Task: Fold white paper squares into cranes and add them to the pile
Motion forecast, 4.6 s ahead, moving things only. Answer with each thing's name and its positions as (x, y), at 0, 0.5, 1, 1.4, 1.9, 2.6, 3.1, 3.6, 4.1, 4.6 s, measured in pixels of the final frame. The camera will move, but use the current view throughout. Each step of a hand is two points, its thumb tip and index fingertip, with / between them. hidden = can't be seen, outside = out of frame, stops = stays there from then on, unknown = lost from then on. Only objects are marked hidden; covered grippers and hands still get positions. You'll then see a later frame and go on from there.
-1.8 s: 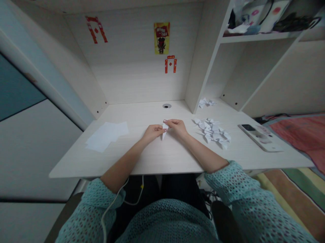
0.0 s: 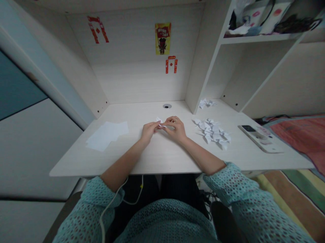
left hand: (160, 122)/(161, 125) (162, 123)/(163, 128) (159, 121)/(161, 125) (160, 122)/(161, 122) (161, 122)/(161, 122) (159, 121)/(160, 123) (160, 122)/(160, 123) (157, 120)/(160, 123) (155, 120)/(156, 118) (161, 123)/(161, 121)
right hand: (162, 127)/(161, 125) (162, 128)/(161, 128) (162, 127)/(160, 125) (163, 124)/(162, 124) (163, 124)/(162, 123) (162, 125)/(161, 126) (160, 127)/(160, 128) (164, 124)/(164, 123) (159, 134)/(155, 123) (161, 131)/(158, 128)

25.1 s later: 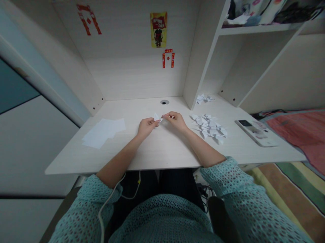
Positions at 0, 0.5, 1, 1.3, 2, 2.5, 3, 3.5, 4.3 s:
left hand: (161, 121)/(159, 124) (160, 120)/(160, 121) (158, 120)/(157, 115) (158, 118)/(158, 118) (155, 118)/(156, 119) (158, 119)/(159, 119) (158, 120)/(158, 121) stops
right hand: (163, 116)/(163, 118) (165, 115)/(164, 117) (161, 119)/(162, 120) (159, 122)/(160, 124) stops

